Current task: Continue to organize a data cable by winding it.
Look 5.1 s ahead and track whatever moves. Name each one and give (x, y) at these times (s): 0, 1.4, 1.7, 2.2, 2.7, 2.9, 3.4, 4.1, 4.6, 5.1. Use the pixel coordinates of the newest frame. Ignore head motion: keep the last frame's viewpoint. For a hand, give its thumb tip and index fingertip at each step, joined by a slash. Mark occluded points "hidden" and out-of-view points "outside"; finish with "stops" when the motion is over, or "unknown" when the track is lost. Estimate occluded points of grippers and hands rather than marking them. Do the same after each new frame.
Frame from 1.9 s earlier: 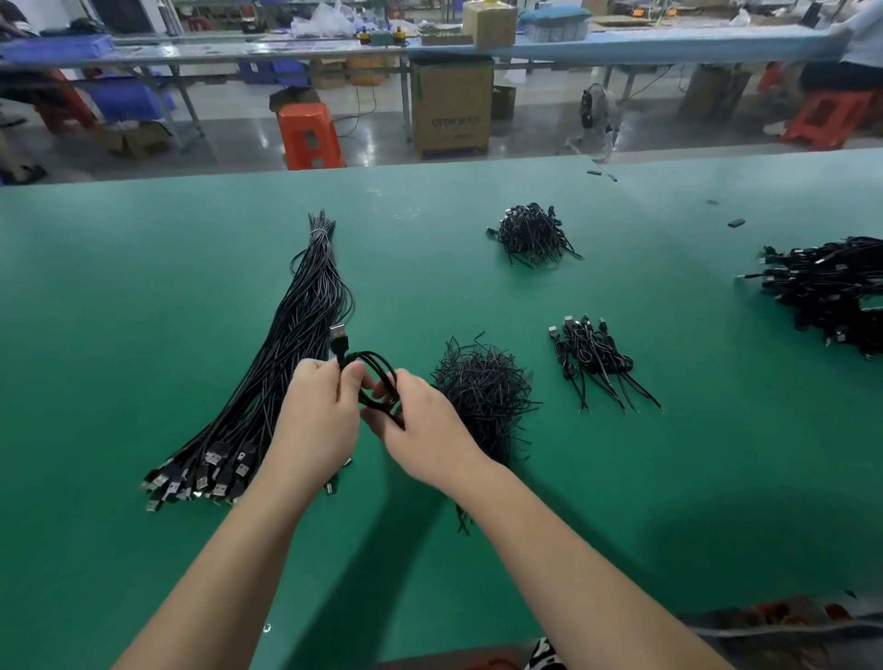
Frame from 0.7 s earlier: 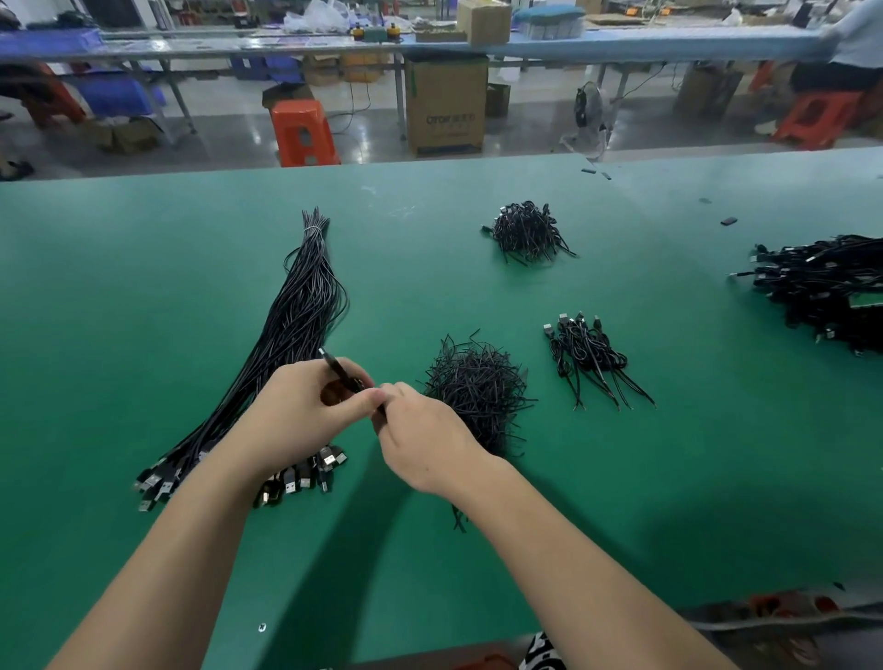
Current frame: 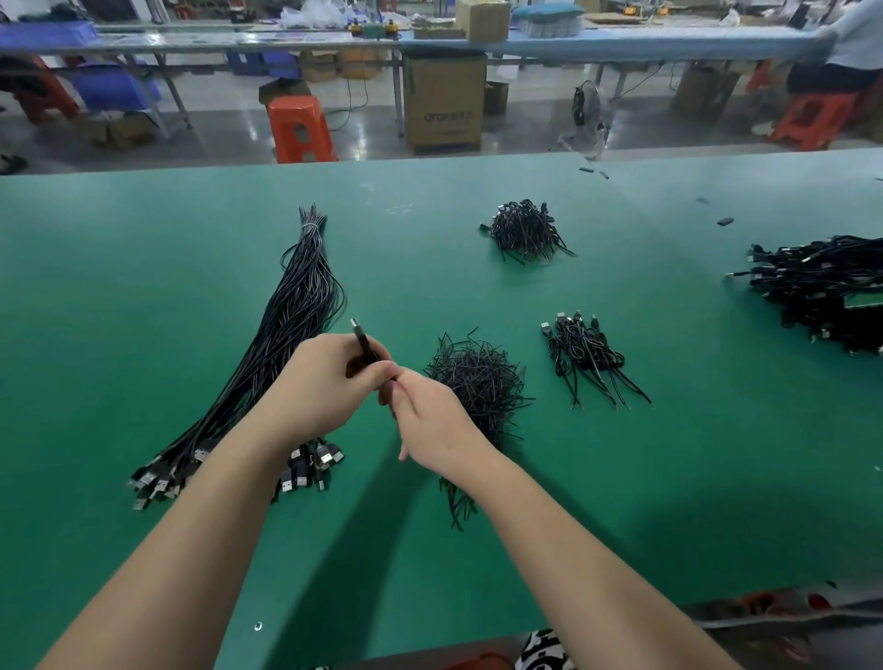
black USB data cable: (382, 370) (461, 355) (465, 354) (440, 370) (414, 379) (417, 378) (404, 398) (397, 405) (402, 396) (408, 400)
black twist tie: hidden (402, 399) (395, 412) (360, 415) (405, 393) (412, 392) (408, 388) (401, 391) (396, 391) (404, 383)
left hand: (390, 362)/(389, 382) (387, 400)/(392, 405) (381, 412)/(383, 415) (349, 415)/(350, 423) (397, 395)/(406, 396) (397, 399)/(402, 402) (397, 383)/(400, 389) (396, 389)/(405, 390) (397, 380)/(401, 389) (393, 386)/(396, 387)
right hand: (393, 381)/(384, 406) (460, 354)/(466, 383) (466, 353)/(462, 383) (441, 369)/(439, 399) (414, 384)/(425, 409) (421, 381)/(417, 408) (404, 393)/(405, 418) (406, 404)/(414, 419) (412, 403)/(421, 408) (407, 401)/(417, 404)

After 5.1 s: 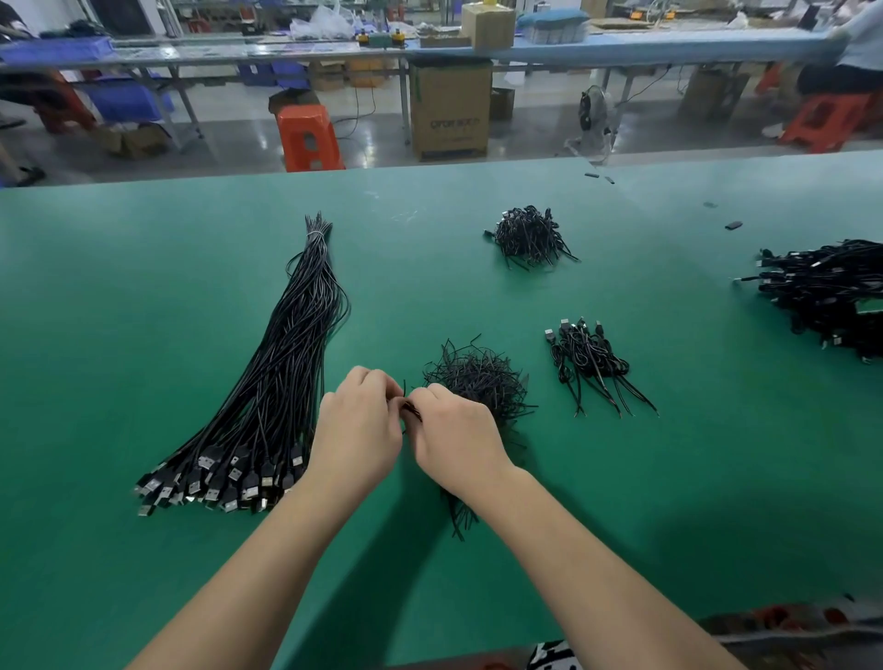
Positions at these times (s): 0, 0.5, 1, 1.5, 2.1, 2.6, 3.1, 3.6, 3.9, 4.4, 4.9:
black USB data cable: (408, 407) (411, 386) (415, 387) (415, 398) (410, 397) (423, 412) (407, 386) (414, 383) (401, 372) (406, 391) (412, 404)
black twist tie: (404, 391) (402, 378) (409, 384) (410, 394) (394, 388) (408, 387) (396, 387) (394, 378) (395, 375) (393, 381) (408, 395)
left hand: (393, 394)/(396, 395) (383, 378)/(389, 377) (395, 381)/(395, 384) (402, 395)/(397, 399) (391, 391)/(385, 399) (384, 403)/(394, 401) (394, 388)/(392, 395) (383, 383)/(387, 388) (376, 376)/(379, 383) (381, 383)/(385, 388) (377, 396)/(395, 396)
right hand: (407, 409)/(417, 412) (405, 376)/(392, 385) (407, 383)/(401, 388) (405, 395)/(400, 401) (411, 405)/(391, 382) (402, 376)/(407, 380) (405, 386)/(406, 379) (405, 381)/(394, 371) (400, 374)/(404, 383) (416, 385)/(392, 374) (406, 383)/(395, 408)

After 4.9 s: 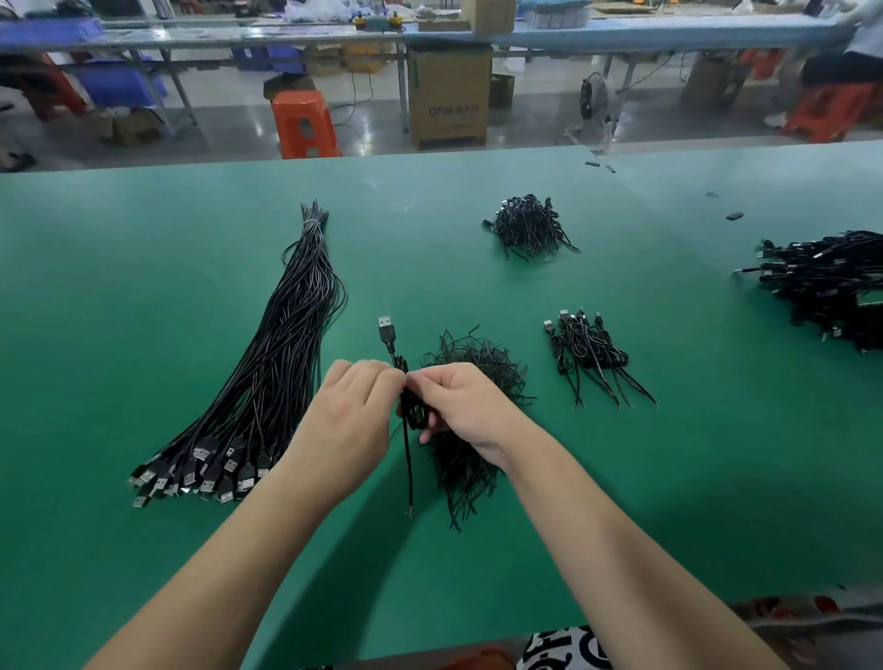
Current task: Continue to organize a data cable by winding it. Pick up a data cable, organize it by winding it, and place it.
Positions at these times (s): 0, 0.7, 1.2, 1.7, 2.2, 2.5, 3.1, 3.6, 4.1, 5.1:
black USB data cable: (410, 397) (422, 390) (534, 346) (541, 358) (550, 358) (562, 357) (565, 350) stops
left hand: (375, 387)/(392, 388) (404, 380)/(377, 358) (354, 416)/(339, 395) (354, 421)/(342, 402) (355, 420)/(343, 401) (356, 417)/(343, 401) (343, 404)/(329, 375) (306, 418)/(323, 387) (305, 402)/(322, 388) (314, 397)/(317, 382)
right hand: (403, 374)/(392, 400) (413, 384)/(405, 398) (523, 332)/(543, 351) (527, 348)/(551, 347) (535, 347)/(576, 325) (550, 343)/(588, 324) (436, 327)/(440, 335) (345, 452)/(334, 429) (341, 455)/(319, 422) (344, 404)/(319, 400)

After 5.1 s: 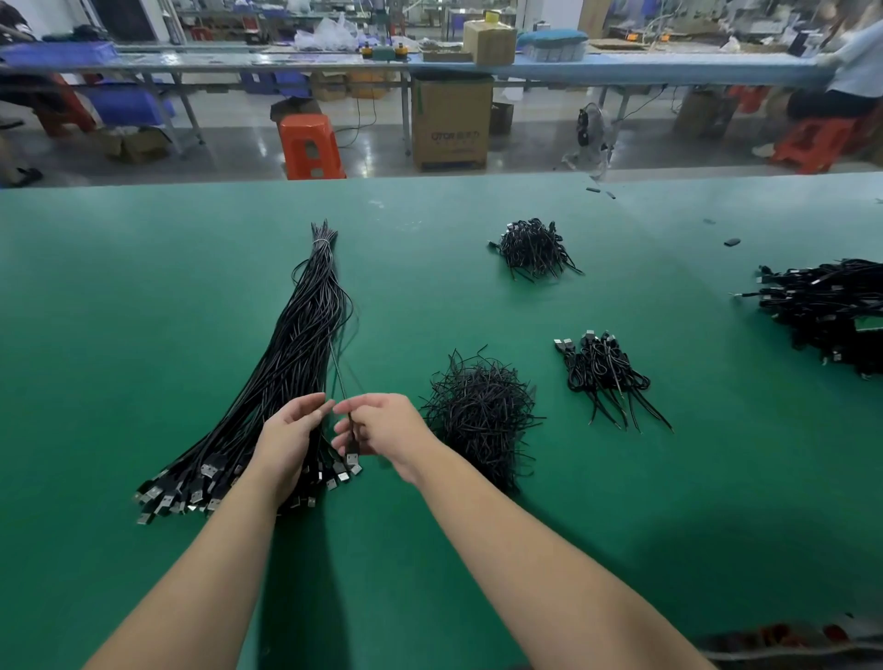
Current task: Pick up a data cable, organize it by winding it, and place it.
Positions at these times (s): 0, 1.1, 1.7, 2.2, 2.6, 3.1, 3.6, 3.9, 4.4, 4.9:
black USB data cable: (346, 406) (395, 435) (384, 520) (389, 526) (393, 449) (372, 463) (415, 478) (391, 443) (390, 441) (351, 403)
left hand: (325, 414)/(327, 399) (383, 430)/(378, 439) (396, 323)/(428, 343) (397, 360)/(441, 376) (349, 318)/(410, 320) (339, 327)/(402, 327) (365, 358)/(422, 369) (342, 336)/(398, 347) (370, 419)/(384, 451) (295, 323)/(338, 324)
right hand: (357, 422)/(333, 417) (452, 310)/(429, 317) (395, 363)/(385, 389) (390, 383)/(387, 417) (380, 406)/(389, 434) (357, 423)/(323, 464) (380, 388)/(369, 410) (382, 412)/(394, 450) (392, 389)/(398, 421) (367, 407)/(368, 441)

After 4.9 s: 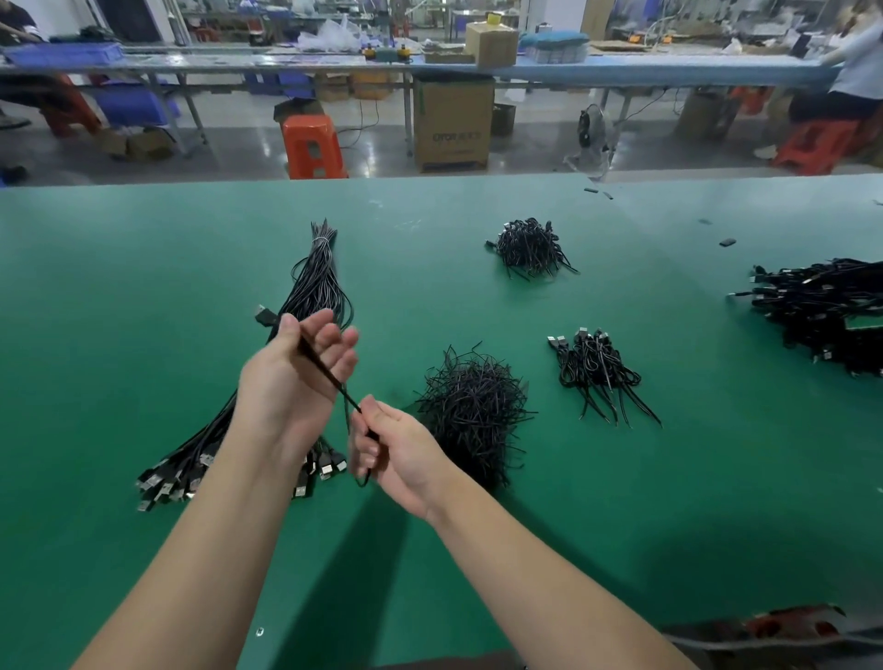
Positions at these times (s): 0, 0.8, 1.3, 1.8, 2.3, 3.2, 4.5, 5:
black USB data cable: (345, 395) (362, 405) (351, 395) (366, 364) (334, 374) (376, 405) (391, 378) (395, 376)
left hand: (290, 315)/(331, 317) (351, 358)/(374, 373) (351, 357)/(377, 397) (348, 334)/(372, 349) (322, 322)/(347, 326) (409, 373)/(422, 411) (405, 373)/(398, 374) (398, 366)/(399, 377)
right hand: (359, 397)/(359, 430) (367, 379)/(363, 410) (385, 375)/(381, 398) (371, 355)/(376, 387) (365, 399)/(373, 430) (355, 441)/(368, 423) (400, 394)/(400, 393) (398, 386)/(389, 396)

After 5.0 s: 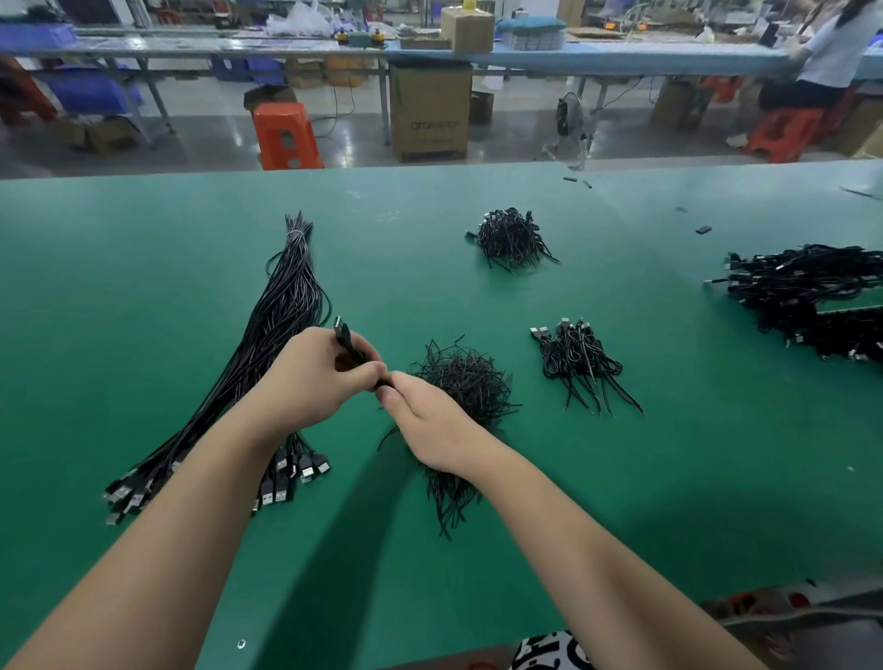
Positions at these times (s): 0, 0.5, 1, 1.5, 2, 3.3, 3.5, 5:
black USB data cable: (375, 376) (380, 366) (431, 358) (438, 364) (392, 382) (387, 392) (386, 386) (401, 395)
black twist tie: hidden hidden (389, 427) (387, 420) (386, 395) (393, 373) (383, 366) (387, 381)
left hand: (378, 365)/(379, 377) (390, 358)/(390, 373) (394, 432)/(383, 423) (373, 423)/(375, 429) (385, 383)/(391, 393) (377, 365)/(383, 373) (363, 359)/(372, 363) (381, 383)/(374, 387)
right hand: (378, 386)/(370, 396) (391, 376)/(381, 400) (429, 359)/(428, 388) (440, 366)/(436, 395) (396, 384)/(387, 407) (391, 382)/(391, 411) (375, 386)/(396, 406) (391, 405)/(384, 403)

